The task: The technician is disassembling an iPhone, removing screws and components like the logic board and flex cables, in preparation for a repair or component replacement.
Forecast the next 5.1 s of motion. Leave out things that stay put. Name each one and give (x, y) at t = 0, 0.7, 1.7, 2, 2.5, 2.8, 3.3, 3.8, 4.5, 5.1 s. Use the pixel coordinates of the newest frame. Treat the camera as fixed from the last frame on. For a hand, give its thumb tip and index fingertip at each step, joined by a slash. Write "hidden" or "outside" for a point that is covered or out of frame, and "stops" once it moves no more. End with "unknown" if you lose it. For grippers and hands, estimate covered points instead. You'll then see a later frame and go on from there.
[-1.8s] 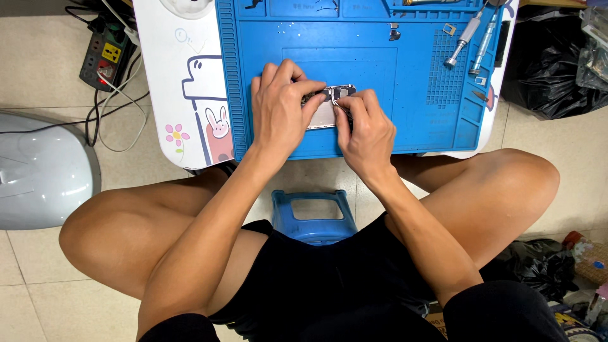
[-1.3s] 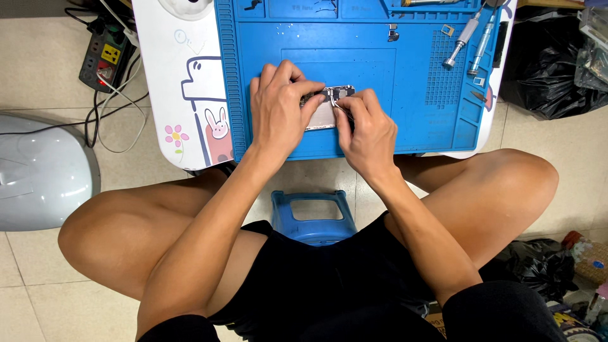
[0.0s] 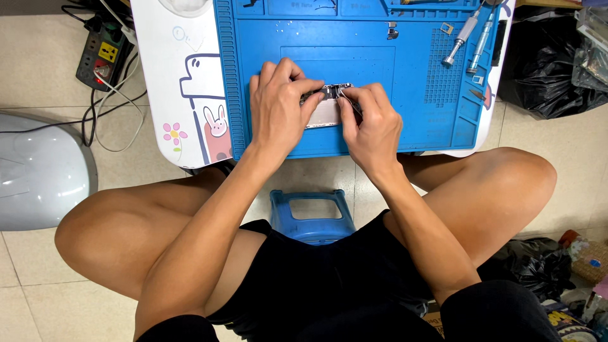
curved metal tweezers: (351, 103) (360, 107) (357, 93) (356, 88) (357, 93) (355, 88) (357, 75) (374, 86) (346, 101) (336, 101)
iPhone logic board: (325, 92) (325, 92) (325, 92) (325, 92) (325, 92) (325, 92) (325, 92) (325, 92) (325, 92) (311, 97)
left hand: (322, 95)/(322, 80) (322, 94)/(322, 81) (322, 94)/(321, 81) (322, 95)/(321, 81) (326, 100)/(323, 82) (323, 100)/(323, 82) (323, 101)/(322, 82) (321, 102)/(321, 83) (311, 86)/(318, 88) (283, 140)/(276, 87)
right hand: (343, 97)/(345, 95) (348, 99)/(349, 99) (349, 89)/(350, 91) (357, 85)/(355, 89) (348, 89)/(347, 85) (345, 85)/(343, 84) (343, 81)/(345, 86) (355, 84)/(357, 85) (340, 103)/(336, 94) (325, 101)/(328, 89)

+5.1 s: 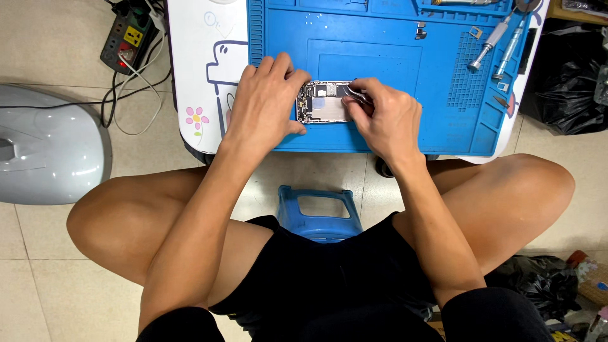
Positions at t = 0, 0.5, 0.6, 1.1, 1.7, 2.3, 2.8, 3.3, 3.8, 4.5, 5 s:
curved metal tweezers: (361, 97) (356, 95) (354, 95) (357, 95) (361, 95) (386, 90) (442, 95) (431, 103) (470, 84) (423, 80) (414, 81)
iPhone logic board: (337, 90) (332, 91) (333, 90) (335, 89) (338, 90) (352, 76) (398, 73) (404, 73) (395, 69) (378, 77) (377, 82)
left hand: (303, 132)/(302, 79) (303, 129)/(306, 79) (303, 127)/(308, 76) (304, 128)/(313, 74) (309, 119)/(315, 78) (329, 76)/(332, 52) (381, 71)/(381, 41) (411, 52)/(423, 42) (408, 66)/(400, 55) (391, 64)/(388, 59) (391, 69)/(388, 61)
right hand: (350, 96)/(353, 85) (348, 99)/(351, 85) (348, 98)/(352, 86) (351, 97)/(362, 82) (359, 100)/(363, 82) (374, 89)/(384, 75) (405, 87)/(405, 89) (397, 96)/(401, 92) (476, 87)/(467, 71) (424, 84)/(428, 73) (411, 80)/(416, 70)

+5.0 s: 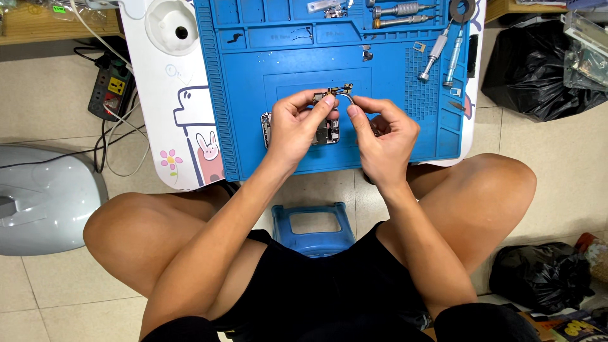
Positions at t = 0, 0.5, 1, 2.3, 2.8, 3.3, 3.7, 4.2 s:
curved metal tweezers: (355, 106) (354, 108) (356, 109) (362, 106) (367, 103) (370, 111) stops

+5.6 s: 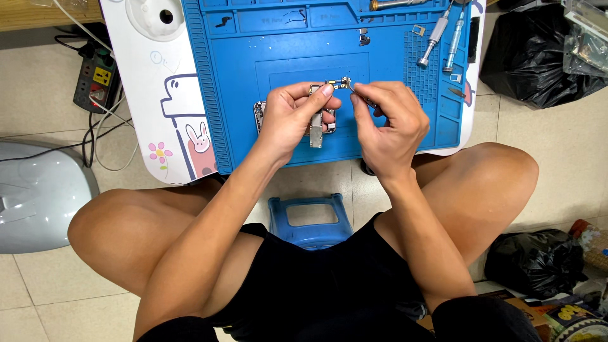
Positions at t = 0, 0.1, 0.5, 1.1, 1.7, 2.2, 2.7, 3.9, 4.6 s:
curved metal tweezers: (367, 101) (369, 102) (367, 106) (363, 103) (360, 102) (346, 109) (343, 76) (369, 58) (387, 62)
iPhone logic board: (316, 111) (314, 110) (316, 109) (317, 113) (324, 107) (316, 111) (248, 106) (256, 90) (329, 103)
left hand: (332, 87)/(335, 86) (331, 86)/(332, 84) (332, 88)/(333, 84) (333, 90)/(334, 88) (337, 97)/(337, 92) (320, 111)/(323, 103) (258, 92)/(262, 83) (253, 66)/(261, 52) (341, 89)/(337, 72)
right hand: (356, 88)/(352, 88) (355, 91)/(353, 89) (349, 94)/(348, 92) (350, 90)/(347, 87) (349, 93)/(346, 85) (333, 108)/(331, 105) (323, 83)/(323, 81) (341, 55)/(343, 63) (358, 65)/(355, 74)

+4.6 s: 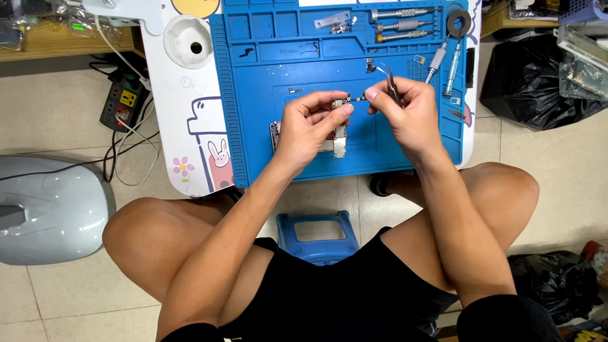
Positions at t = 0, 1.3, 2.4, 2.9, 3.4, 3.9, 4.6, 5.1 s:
curved metal tweezers: (392, 87) (403, 76) (364, 97) (355, 88) (355, 84) (355, 84) (361, 94) (360, 91)
iPhone logic board: (340, 123) (342, 99) (326, 113) (332, 101) (332, 94) stops
left hand: (351, 111)/(347, 96) (344, 127)/(339, 109) (331, 101)/(333, 100) (341, 91)/(336, 77) stops
right hand: (366, 90)/(364, 98) (378, 71)/(377, 81) (363, 92)/(363, 90) (353, 82)/(343, 83) (351, 79)/(345, 80) (352, 79)/(346, 79) (344, 82)/(343, 85) (345, 79)/(343, 83)

